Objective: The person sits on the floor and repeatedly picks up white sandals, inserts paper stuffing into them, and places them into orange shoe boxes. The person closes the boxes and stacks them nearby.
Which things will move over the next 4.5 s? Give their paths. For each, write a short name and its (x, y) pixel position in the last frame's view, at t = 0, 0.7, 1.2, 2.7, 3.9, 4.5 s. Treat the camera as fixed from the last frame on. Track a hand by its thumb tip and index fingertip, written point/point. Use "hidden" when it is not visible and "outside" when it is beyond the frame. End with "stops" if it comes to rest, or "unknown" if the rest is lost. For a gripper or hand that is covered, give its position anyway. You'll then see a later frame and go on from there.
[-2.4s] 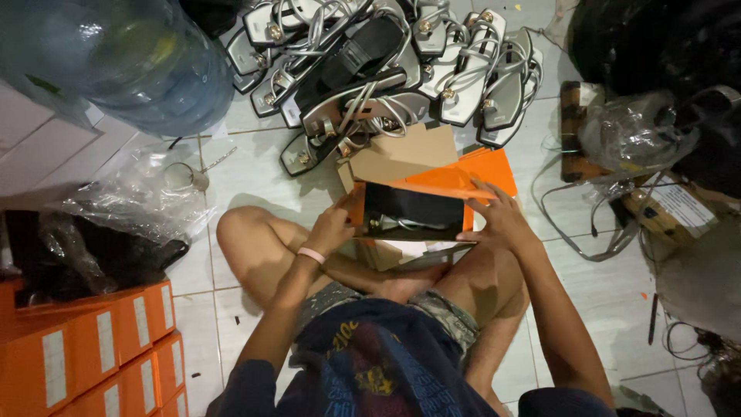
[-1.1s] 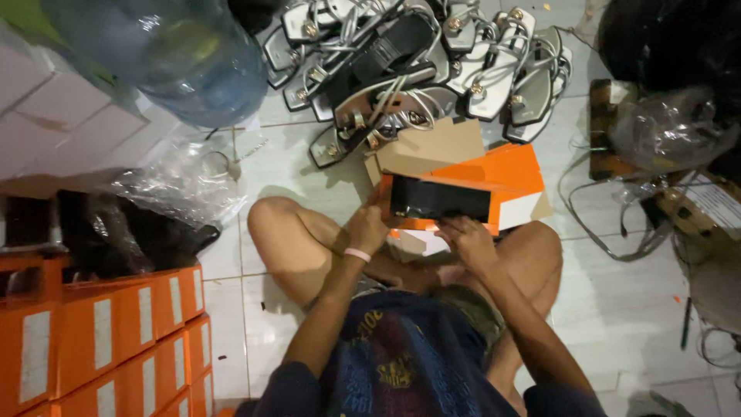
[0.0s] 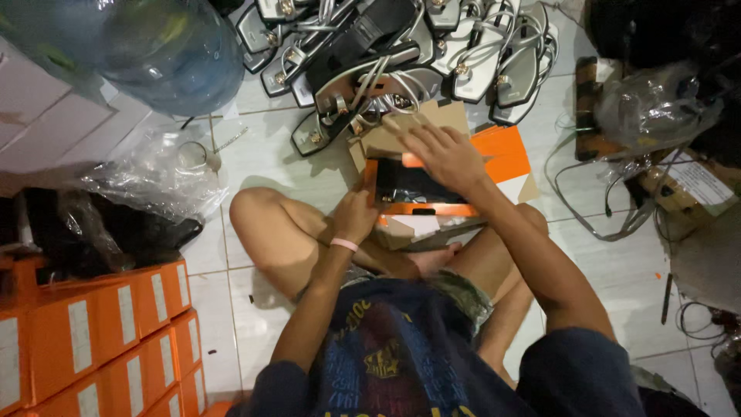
orange shoe box: (424, 185) (430, 183) (426, 184) (392, 207) (211, 403) outside
left hand: (378, 206)/(370, 197) (401, 218)/(405, 204) (397, 225)/(404, 210) (428, 223)/(430, 216) (238, 383)/(244, 366) (284, 363)/(271, 366)
right hand: (416, 167)/(400, 130) (455, 224)/(440, 200) (447, 238)/(437, 215) (432, 220)/(425, 184) (331, 302)/(308, 280) (363, 286)/(357, 267)

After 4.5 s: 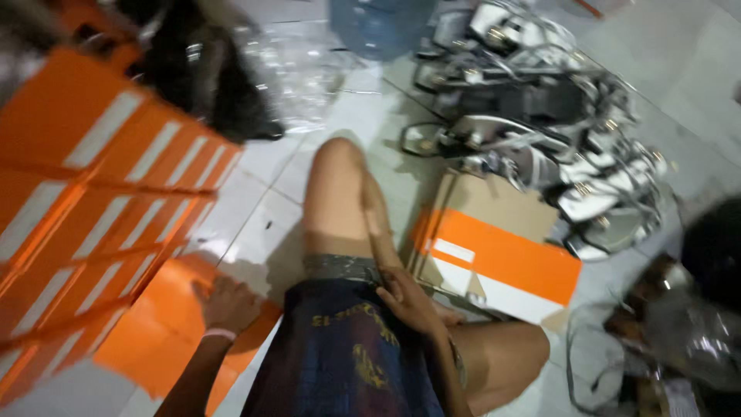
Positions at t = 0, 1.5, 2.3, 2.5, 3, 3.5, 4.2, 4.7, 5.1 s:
orange shoe box: (197, 330) (197, 273) stops
orange shoe box with brown inside: (496, 255) (524, 254) (481, 266) (489, 265) (489, 265) (493, 258) (488, 264) (477, 262) (485, 264)
left hand: (258, 299)/(244, 292) (463, 330)/(490, 306) (450, 224)/(444, 193) (442, 225)/(449, 198) (447, 241)/(450, 237) (458, 238)/(479, 207) (462, 248)/(461, 227) (432, 188)/(436, 186) (480, 196)/(465, 206)
right hand: (380, 293)/(385, 273) (519, 318)/(530, 304) (483, 310)/(495, 316) (490, 278)/(503, 282) (504, 280)/(513, 275) (519, 302)/(536, 288) (513, 278)/(550, 265) (516, 297)/(538, 293) (485, 323)/(496, 301)

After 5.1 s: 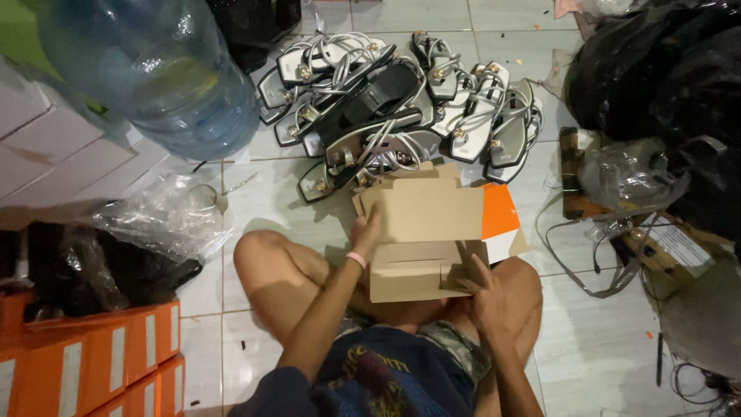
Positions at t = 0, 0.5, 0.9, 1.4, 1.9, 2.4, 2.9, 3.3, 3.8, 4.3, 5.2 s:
pair of white strappy sandals: (380, 141) (380, 141) (370, 145) (574, 150) (554, 333) (558, 327) stops
silver strappy sandal: hidden hidden hidden (372, 155) (372, 155) (375, 142) (381, 126) (356, 109) (377, 163) (373, 222) (329, 243)
silver strappy sandal: hidden hidden hidden hidden hidden hidden (373, 165) (352, 203) (351, 271) (342, 326) (332, 328)
left hand: (381, 201)/(381, 213) (354, 241)/(316, 204) (346, 240)/(319, 203) (362, 251)/(323, 207) (363, 250)/(320, 203) (379, 162)/(368, 124) (374, 148)/(363, 132) (350, 175)/(343, 152) (354, 241)/(355, 202) (365, 287)/(357, 249) (320, 342)/(324, 318)
right hand: (461, 294)/(455, 271) (474, 168)/(485, 136) (379, 152)/(367, 113) (584, 154)/(601, 148) (564, 311)/(569, 311) (547, 309)/(567, 308) (524, 308)/(527, 304) (522, 301)/(527, 301) (425, 253)/(433, 231) (397, 254)/(399, 232) (370, 246)/(365, 237)

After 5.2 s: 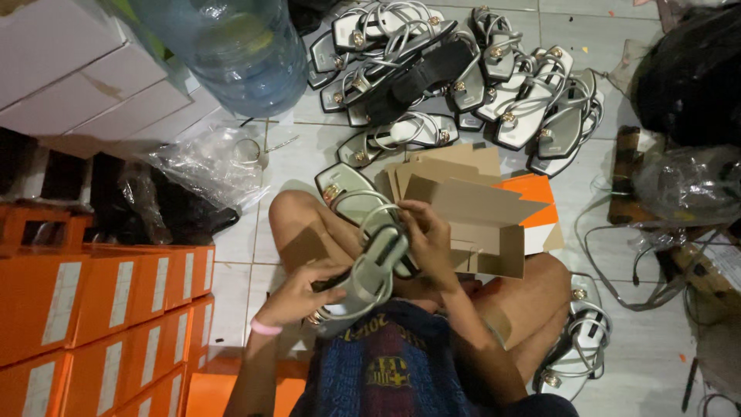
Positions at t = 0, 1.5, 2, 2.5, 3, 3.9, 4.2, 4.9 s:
silver strappy sandal: (361, 211) (412, 227) (413, 231) (415, 244) (415, 255) (418, 249) (409, 262) (436, 297)
silver strappy sandal: (359, 281) (320, 274) stops
left hand: (343, 298)/(350, 277) (401, 247)/(406, 237) (401, 253)/(413, 242) (400, 270)/(406, 250) (411, 275)/(417, 263) (411, 283)/(407, 266) (420, 284)/(423, 270) (444, 284)/(449, 272)
right hand: (403, 214)/(399, 205) (444, 247)/(434, 232) (436, 265)/(428, 241) (413, 262)/(423, 257) (428, 262)/(441, 260) (442, 284)/(439, 278) (433, 284)/(434, 275) (451, 275)/(446, 272)

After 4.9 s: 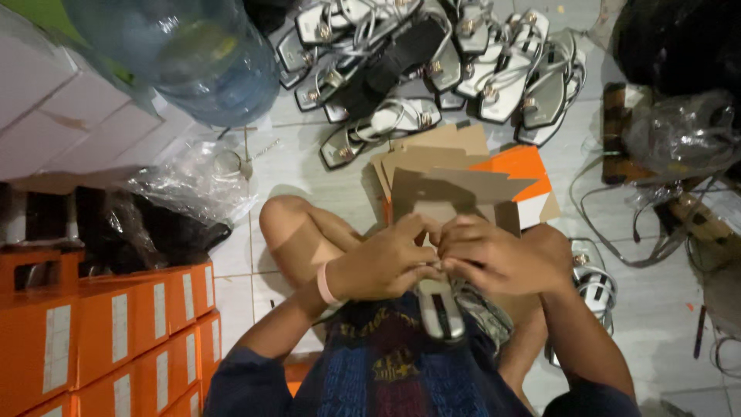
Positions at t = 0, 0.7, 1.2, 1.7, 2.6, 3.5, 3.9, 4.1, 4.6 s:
silver strappy sandal: (435, 287) (446, 282) (435, 266) (437, 269) (443, 279) (414, 270) (432, 258) (429, 265) (415, 268)
left hand: (437, 280)/(441, 267) (438, 279)/(431, 268) (405, 285)/(401, 278) (435, 287)/(430, 269) (421, 312)/(413, 300) (421, 292)/(414, 284) (433, 296)/(425, 282) (426, 303)/(419, 292) (406, 296)/(405, 288)
right hand: (443, 269)/(439, 266) (444, 273)/(445, 272) (452, 291)/(449, 289) (443, 281)/(442, 278) (463, 313)/(467, 307) (469, 297)/(467, 292) (445, 299)/(439, 290) (449, 306)/(452, 298) (450, 305)/(451, 296)

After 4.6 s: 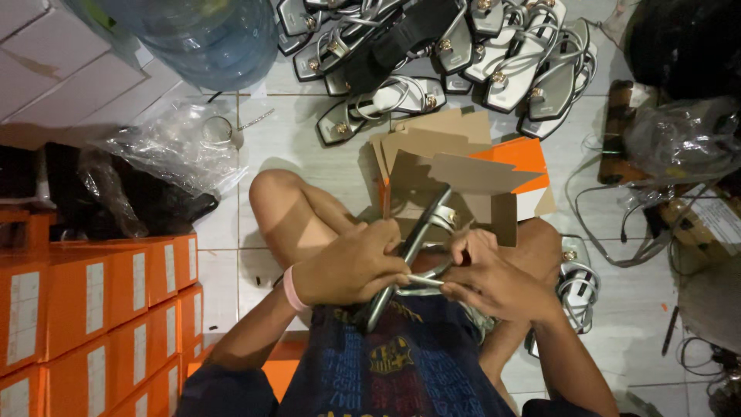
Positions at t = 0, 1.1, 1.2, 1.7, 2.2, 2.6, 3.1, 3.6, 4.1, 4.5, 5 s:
silver strappy sandal: (415, 255) (421, 266) (422, 267) (452, 278) (449, 266) (460, 267) (440, 268) (446, 266) (437, 258) (442, 259) (434, 259)
left hand: (405, 283)/(403, 275) (428, 288)/(423, 272) (411, 284)/(406, 272) (446, 286)/(438, 270) (421, 263)/(427, 249) (407, 266)/(418, 246) (435, 274)/(440, 255) (430, 282)/(430, 267) (432, 273)/(437, 264) (422, 276)/(425, 264) (425, 277)/(425, 261)
right hand: (447, 295)/(448, 286) (449, 289)/(451, 282) (453, 293)/(452, 287) (448, 282)/(450, 280) (464, 296)/(458, 291) (484, 292)/(478, 289) (465, 276)/(457, 262) (463, 284)/(464, 283) (453, 282)/(462, 276) (464, 292)/(461, 279) (464, 287)/(469, 283)

